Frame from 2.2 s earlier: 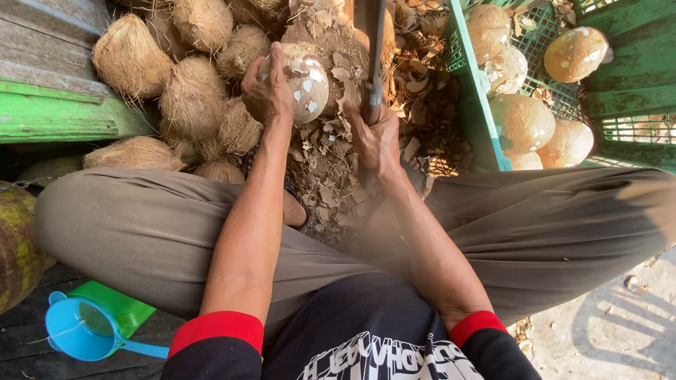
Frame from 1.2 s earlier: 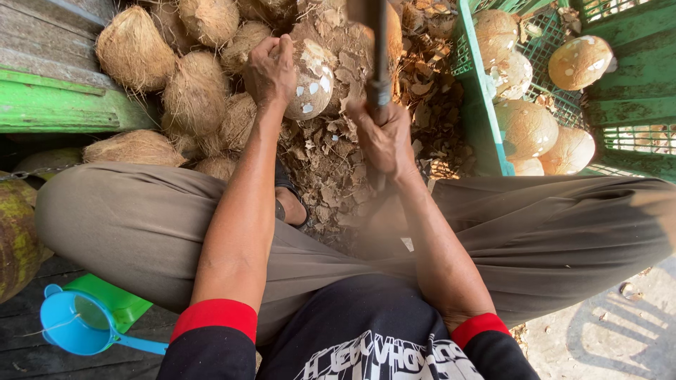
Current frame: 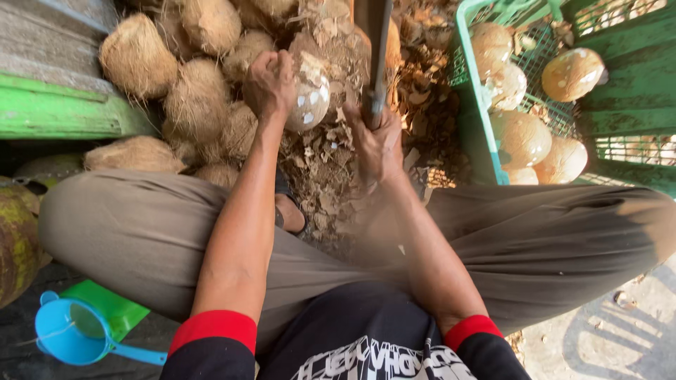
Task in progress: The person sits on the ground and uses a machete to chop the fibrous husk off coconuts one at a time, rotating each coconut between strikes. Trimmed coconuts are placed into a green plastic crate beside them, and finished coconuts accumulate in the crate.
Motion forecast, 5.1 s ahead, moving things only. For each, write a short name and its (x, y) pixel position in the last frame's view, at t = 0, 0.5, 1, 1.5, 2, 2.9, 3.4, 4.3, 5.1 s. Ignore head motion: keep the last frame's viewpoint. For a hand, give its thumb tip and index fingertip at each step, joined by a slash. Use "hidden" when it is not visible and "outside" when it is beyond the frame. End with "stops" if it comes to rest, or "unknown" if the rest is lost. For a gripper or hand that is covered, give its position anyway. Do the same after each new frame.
machete: (377, 63) (338, 96) (337, 102) (335, 86) (334, 94) (326, 89) (331, 93) (335, 87) (361, 85)
pale coconut with white patches: (299, 93) (293, 93) (288, 93) (274, 90) (284, 96) (293, 88) (292, 93) stops
left hand: (281, 49)/(283, 66) (276, 54)/(277, 73) (263, 47)/(257, 70) (280, 68)/(245, 70) (284, 63)/(263, 67) (283, 48)/(278, 50) (287, 55)/(243, 58) (288, 59)/(267, 55) (281, 68)/(261, 75)
right hand: (348, 109)/(363, 130) (343, 143)/(345, 145) (328, 152)/(343, 158) (327, 140)/(346, 139) (332, 143)/(349, 157) (333, 129)/(342, 150) (335, 131)/(343, 151) (331, 134)/(351, 151) (352, 134)/(365, 141)

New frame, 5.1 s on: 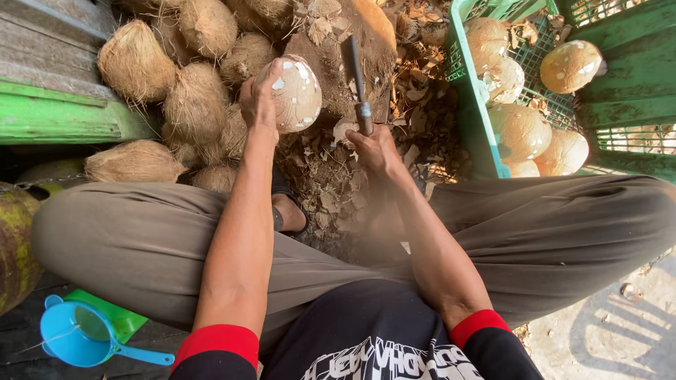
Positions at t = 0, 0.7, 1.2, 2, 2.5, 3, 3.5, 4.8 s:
machete: (358, 84) (357, 75) (343, 74) (341, 83) (354, 108) (347, 83) (347, 80) (406, 43)
pale coconut with white patches: (287, 94) (286, 86) (294, 83) (282, 94) (360, 53) (518, 85) (543, 40) (543, 40)
left hand: (278, 70)/(259, 78) (271, 39)/(264, 39) (271, 43)/(281, 57) (288, 73)/(259, 67) (355, 36)/(352, 5) (539, 57)/(477, 33) (270, 24)/(253, 3) (266, 199)/(214, 193)
right hand: (350, 133)/(364, 140) (347, 124)/(364, 141) (343, 125)/(357, 142) (341, 130)/(357, 140) (337, 126)/(351, 138) (333, 118)/(342, 129) (340, 124)/(346, 137) (417, 108)/(415, 116)

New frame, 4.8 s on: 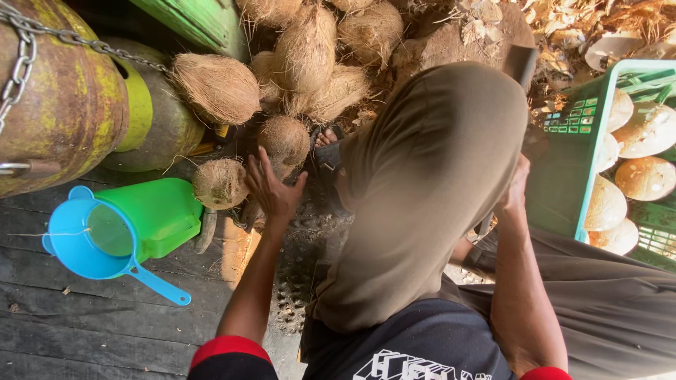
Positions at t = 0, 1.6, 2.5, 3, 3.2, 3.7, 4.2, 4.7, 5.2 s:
machete: (518, 79) (468, 104) (461, 113) (452, 110) (468, 111) (567, 89) (573, 94) (613, 103) (447, 102)
brown hairy coconut: (283, 142) hidden (417, 75) (414, 76) (437, 80) (420, 74) (432, 75) (430, 75) (404, 70)
right hand: (501, 143)/(489, 149) (460, 143)/(463, 142) (443, 150)/(447, 162) (432, 147)/(434, 156) (446, 148)/(448, 160) (514, 129)/(510, 149) (498, 133)/(493, 155) (517, 127)/(508, 150) (426, 144)/(433, 156)

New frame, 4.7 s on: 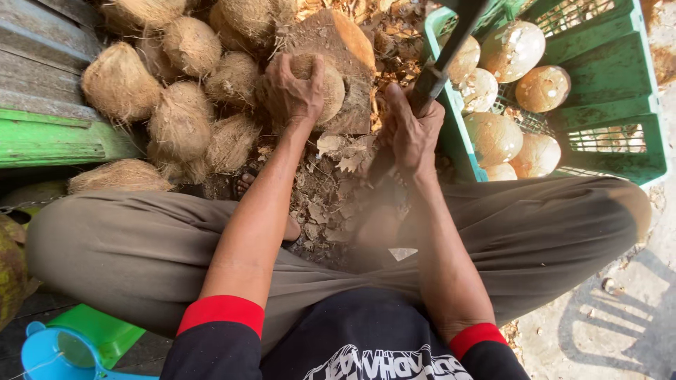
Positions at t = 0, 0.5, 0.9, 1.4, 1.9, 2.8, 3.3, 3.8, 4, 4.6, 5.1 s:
machete: (448, 51) (338, 103) (335, 99) (328, 114) (352, 52) (358, 85) (361, 103) (353, 88) (351, 91) (398, 72) (389, 85)
brown hairy coconut: (312, 88) (288, 94) (290, 99) (284, 95) (289, 97) (303, 97) (303, 93) (295, 95) (294, 95) (299, 97) (301, 99)
tuft of coconut husk: hidden (343, 92) (343, 92) (343, 92) (340, 89) outside (552, 18) stops
left hand: (323, 53)/(290, 49) (271, 53)/(259, 61) (287, 60)/(272, 63) (260, 57)/(260, 72) (259, 65)/(261, 86) (313, 72)/(278, 70) (326, 93)/(267, 48) (299, 69)/(267, 49) (271, 60)/(278, 67) (279, 53)/(281, 61) (288, 60)/(283, 69)
right hand: (385, 106)/(391, 127) (339, 146)/(351, 153) (338, 142)/(345, 151) (326, 161)/(333, 164) (337, 106)/(359, 83) outside (360, 144)/(365, 146) (354, 141)/(358, 139) (352, 142)/(355, 143) (359, 136)/(366, 152) (352, 134)/(355, 146)

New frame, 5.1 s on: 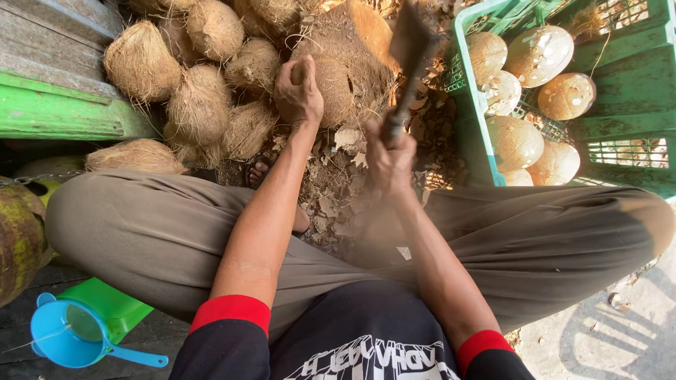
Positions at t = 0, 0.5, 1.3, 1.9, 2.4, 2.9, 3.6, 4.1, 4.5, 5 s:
machete: (410, 82) (368, 99) (374, 84) (383, 84) (365, 98) (410, 65) (408, 67) (359, 94) (377, 84) (373, 97)
brown hairy coconut: (319, 91) (322, 87) (320, 91) (326, 93) (318, 88) (318, 88) (324, 90) (318, 88) (322, 91) (304, 91)
left hand: (310, 50)/(303, 59) (310, 54)/(304, 63) (306, 48)/(312, 66) (317, 50)/(312, 66) (309, 52)/(304, 62) (310, 45)/(302, 52) (316, 52)/(304, 52) (311, 46)/(298, 51) (321, 56)/(306, 59) (285, 56)/(289, 60)
right hand: (369, 129)/(370, 141) (355, 143)/(362, 151) (364, 136)/(369, 146) (370, 127)/(371, 135) (362, 140)/(373, 142) (374, 122)/(378, 137) (372, 125)/(374, 138) (357, 142)/(364, 153) (360, 138)/(369, 150) (366, 141)/(378, 153)

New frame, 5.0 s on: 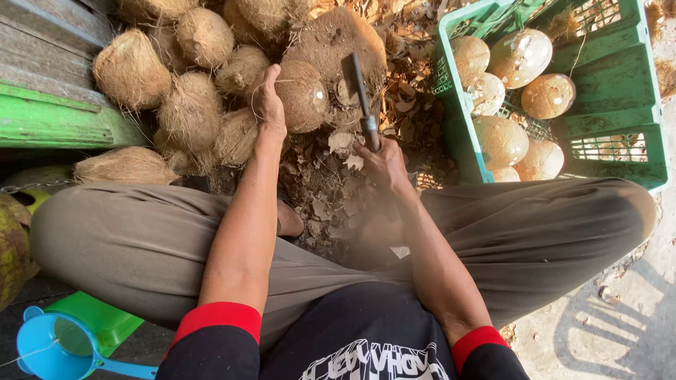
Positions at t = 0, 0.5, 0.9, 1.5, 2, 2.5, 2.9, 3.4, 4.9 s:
machete: (362, 100) (349, 82) (349, 79) (348, 87) (362, 87) (357, 97) (349, 88) (353, 78) (384, 60)
left hand: (275, 62)/(279, 66) (280, 51)/(291, 73) (284, 45)/(293, 64) (290, 50)/(298, 72) (305, 65)/(296, 67) (308, 73)/(284, 59) (294, 46)/(298, 52) (296, 55)/(295, 63) (293, 51)/(295, 66)
right hand: (357, 144)/(369, 155) (342, 137)/(358, 153) (340, 136)/(347, 151) (348, 130)/(352, 144) (352, 132)/(355, 138) (356, 139)/(365, 141) (346, 127)/(353, 141) (343, 129)/(353, 147) (365, 120)/(370, 117)

